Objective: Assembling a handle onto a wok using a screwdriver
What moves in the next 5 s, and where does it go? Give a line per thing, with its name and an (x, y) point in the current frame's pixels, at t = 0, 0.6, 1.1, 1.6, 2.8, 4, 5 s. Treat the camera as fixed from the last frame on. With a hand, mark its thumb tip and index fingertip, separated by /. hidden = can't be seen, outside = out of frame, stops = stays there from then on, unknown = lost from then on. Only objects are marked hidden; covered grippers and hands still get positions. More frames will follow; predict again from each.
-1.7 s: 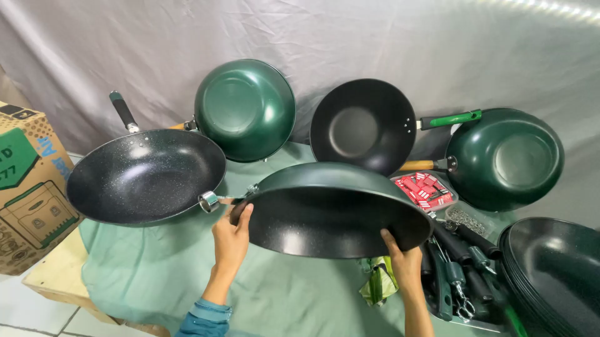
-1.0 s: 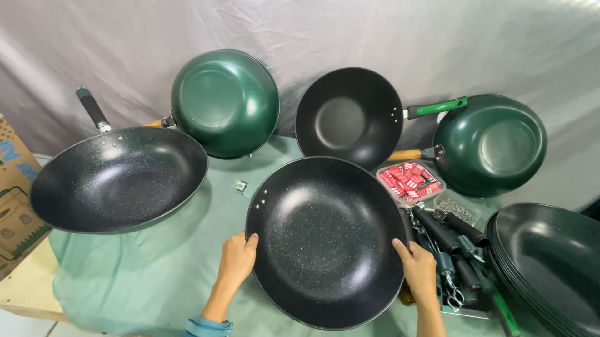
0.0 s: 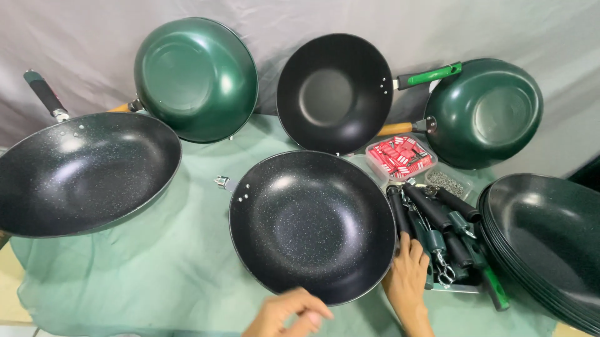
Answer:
black speckled wok with bare metal handle bracket: (312, 227) (312, 227) (312, 227) (312, 227) (310, 216) (315, 178) (314, 179)
yellow-handled screwdriver: (391, 289) (388, 299) (398, 288) (411, 276) (337, 222) (302, 181) (292, 178)
left hand: (313, 310)/(324, 310) (376, 313)/(378, 285) unknown
right hand: (392, 263)/(393, 241) (385, 303)/(399, 307) unknown

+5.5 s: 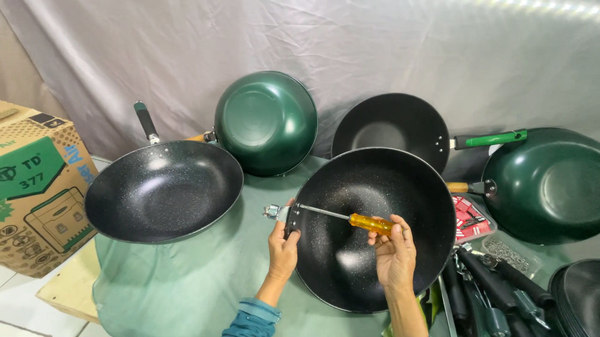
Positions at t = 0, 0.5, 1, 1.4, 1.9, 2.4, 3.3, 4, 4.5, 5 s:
right hand: (396, 226)/(392, 218) (396, 228)/(392, 219) (395, 228)/(392, 220) (394, 231)/(391, 221) (400, 234)/(399, 212) (402, 236)/(399, 213) (402, 236)/(406, 214) (397, 237)/(396, 226) (392, 242)/(391, 228) (393, 238)/(393, 229)

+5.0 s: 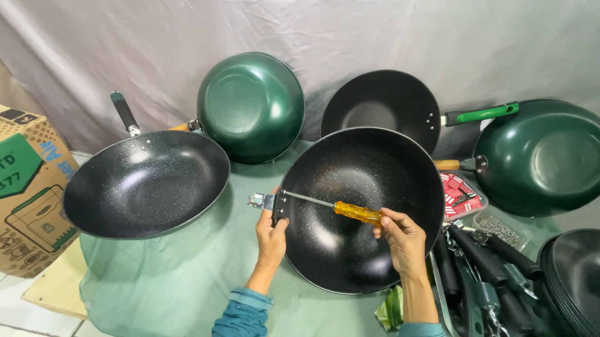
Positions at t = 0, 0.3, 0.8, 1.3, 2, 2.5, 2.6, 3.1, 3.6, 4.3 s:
right hand: (383, 220)/(383, 211) (382, 223)/(384, 209) (384, 218)/(385, 205) (387, 222)/(391, 207) (390, 222)/(393, 205) (388, 222)/(391, 205) stops

